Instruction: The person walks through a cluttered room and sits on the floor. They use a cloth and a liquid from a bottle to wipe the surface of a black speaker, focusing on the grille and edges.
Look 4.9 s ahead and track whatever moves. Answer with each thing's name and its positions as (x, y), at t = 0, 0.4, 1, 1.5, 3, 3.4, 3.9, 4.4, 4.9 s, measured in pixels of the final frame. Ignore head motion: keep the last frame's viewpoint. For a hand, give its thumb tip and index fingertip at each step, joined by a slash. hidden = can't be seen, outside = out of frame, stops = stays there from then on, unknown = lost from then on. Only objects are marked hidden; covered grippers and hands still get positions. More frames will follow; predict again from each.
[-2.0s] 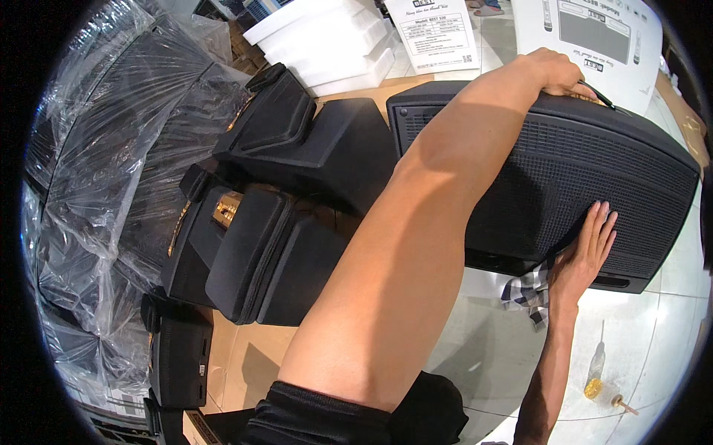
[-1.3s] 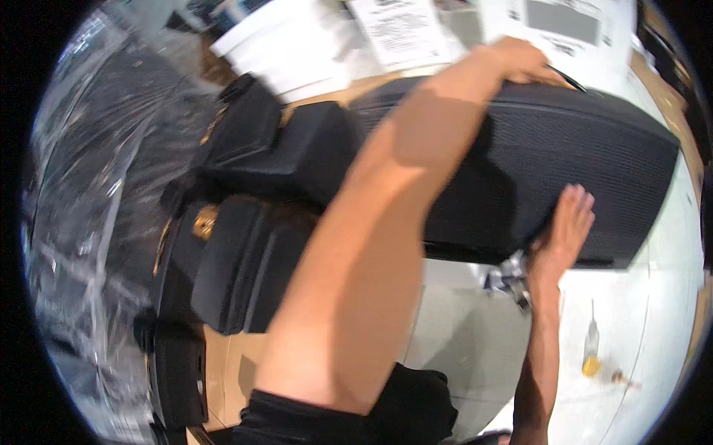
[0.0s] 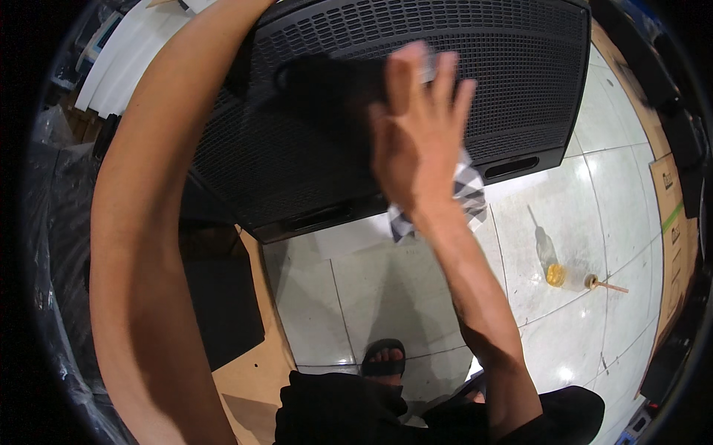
black and white checkered cloth: (462, 195) (455, 195) (483, 158) (480, 160) (475, 185) stops
right hand: (374, 105)/(397, 54) (505, 80)/(535, 55) (378, 44)/outside (385, 57)/(409, 13) (536, 89)/(555, 65) (539, 89)/(557, 63) (540, 89)/(559, 64) (539, 87)/(557, 62) (537, 85)/(554, 60)

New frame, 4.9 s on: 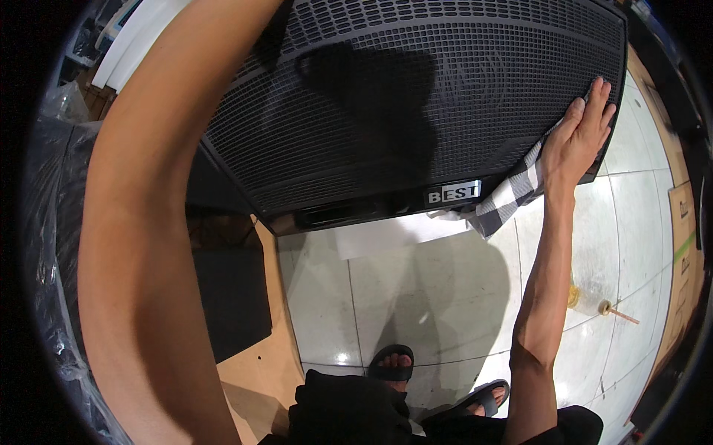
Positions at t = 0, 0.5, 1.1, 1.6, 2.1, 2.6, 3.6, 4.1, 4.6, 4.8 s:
large black speaker with BEST logo: (410, 100) (409, 103) (407, 107) (422, 91) (427, 89) (427, 90) (431, 84) (423, 92) (418, 100) (419, 101)
black and white checkered cloth: (510, 196) (510, 195) (510, 196) (504, 195) (504, 194) (500, 198) (486, 205) (479, 208) stops
right hand: (578, 102)/(596, 78) (575, 102)/(594, 78) (575, 101)/(591, 76) (573, 106)/(588, 79) (564, 108)/(582, 84) (556, 114)/(578, 94) unknown

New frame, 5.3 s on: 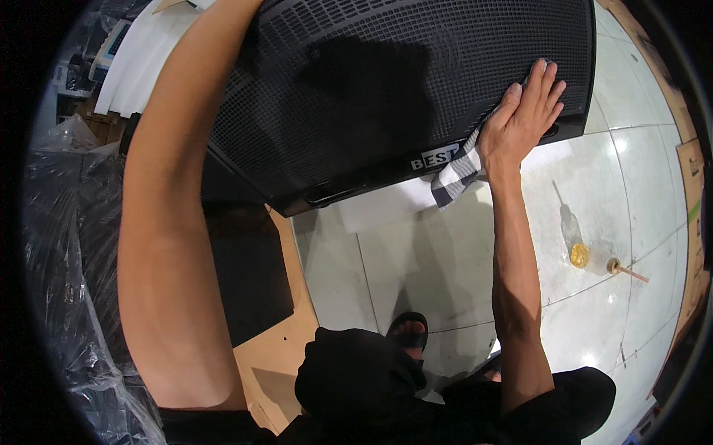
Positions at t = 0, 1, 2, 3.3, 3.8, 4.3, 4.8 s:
large black speaker with BEST logo: (399, 80) (404, 66) (401, 66) (399, 54) (401, 63) (408, 73) (392, 70)
black and white checkered cloth: (457, 172) (462, 171) (461, 179) (460, 176) (450, 180) (455, 163) (435, 174)
right hand: (514, 87)/(538, 60) (522, 89)/(542, 63) (515, 97)/(536, 72) (513, 96)/(533, 71) (497, 94)/(522, 68) (451, 51)/(474, 19) (407, 81)/(400, 32)

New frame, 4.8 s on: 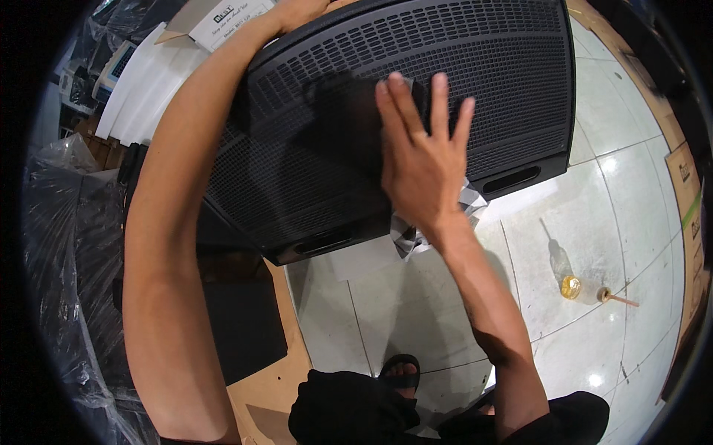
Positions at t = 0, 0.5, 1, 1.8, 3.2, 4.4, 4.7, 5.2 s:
large black speaker with BEST logo: (381, 122) (386, 129) (384, 131) (389, 132) (391, 128) stops
black and white checkered cloth: (417, 228) (429, 229) (443, 212) (422, 221) (428, 205) (417, 215) (427, 212) (415, 228)
left hand: (354, 4)/(353, 2) (364, 5)/(365, 5) (363, 7)/(366, 5) (358, 17)/(366, 7) (360, 17)/(369, 4) (369, 13)/(365, 7) (371, 9)/(361, 6) (377, 8)/(368, 7)
right hand: (391, 138)/(383, 91) (462, 173)/(474, 126) (462, 125)/(462, 112) (438, 129)/(431, 102) (437, 101)/(440, 91) (429, 99)/(431, 96) (446, 111)/(448, 102) (430, 107)/(439, 99)

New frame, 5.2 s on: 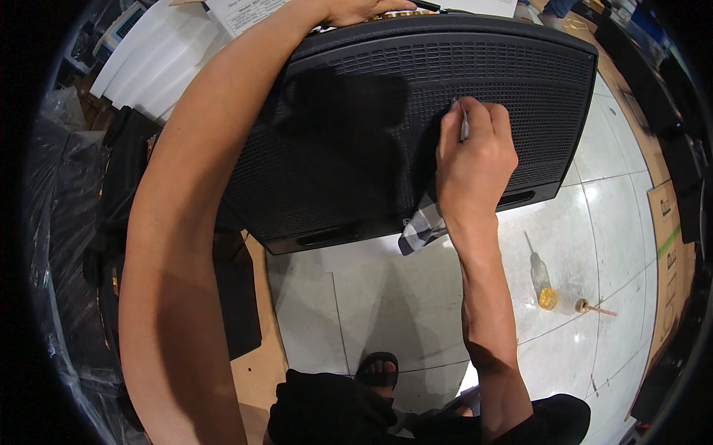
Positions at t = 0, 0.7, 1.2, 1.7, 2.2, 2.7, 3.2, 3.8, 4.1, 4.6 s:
large black speaker with BEST logo: (401, 128) (402, 128) (418, 122) (421, 138) (419, 178) (406, 171) (409, 167) (410, 175) (410, 179) (421, 181)
black and white checkered cloth: (423, 222) (437, 209) (435, 236) (437, 267) (457, 257) (456, 270) (399, 299) (408, 291) (409, 295) (412, 290)
left hand: (409, 9)/(397, 7) (408, 11)/(398, 11) (414, 25)/(388, 26) (440, 48)/(402, 40) (422, 59)/(398, 33) (402, 47)/(389, 23) (421, 37)/(389, 27) (448, 74)/(401, 51) (448, 80)/(403, 55) (445, 82)/(404, 60)
right hand: (453, 110)/(462, 105) (463, 107)/(468, 107) (434, 150)/(435, 134) (450, 195)/(451, 191) (501, 241)/(495, 237) (421, 270)/(418, 267) (442, 270)/(443, 265) (465, 252)/(467, 246) (464, 240)/(471, 230) (453, 230)/(459, 222)

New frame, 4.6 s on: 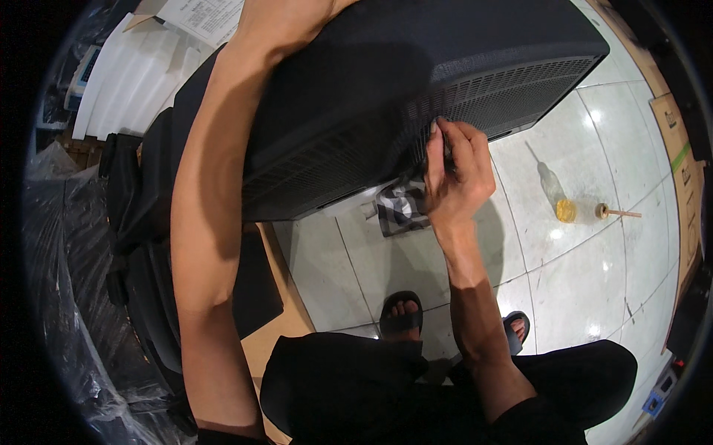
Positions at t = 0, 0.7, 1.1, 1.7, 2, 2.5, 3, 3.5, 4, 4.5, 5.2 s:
large black speaker with BEST logo: (384, 91) (384, 86) (382, 84) (381, 85) (380, 86) (382, 84) (380, 85) (376, 83) (378, 83) (381, 83) (400, 119)
black and white checkered cloth: (403, 205) (414, 214) (425, 212) (421, 215) (420, 212) (404, 227) (401, 215) (406, 195) (416, 193) (430, 194) (452, 230)
left hand: outside outside outside outside outside outside outside (380, 0)/outside outside outside (394, 43)/(364, 12)
right hand: (431, 133)/(435, 123) (436, 132)/(439, 123) (448, 135)/(449, 125) (440, 134)/(443, 126) (442, 132)/(447, 121) (425, 128)/(428, 124) (428, 127)/(429, 120) (427, 122)/(433, 120) (437, 120)/(445, 124) (464, 137)/(466, 131) (491, 198)/(486, 195)

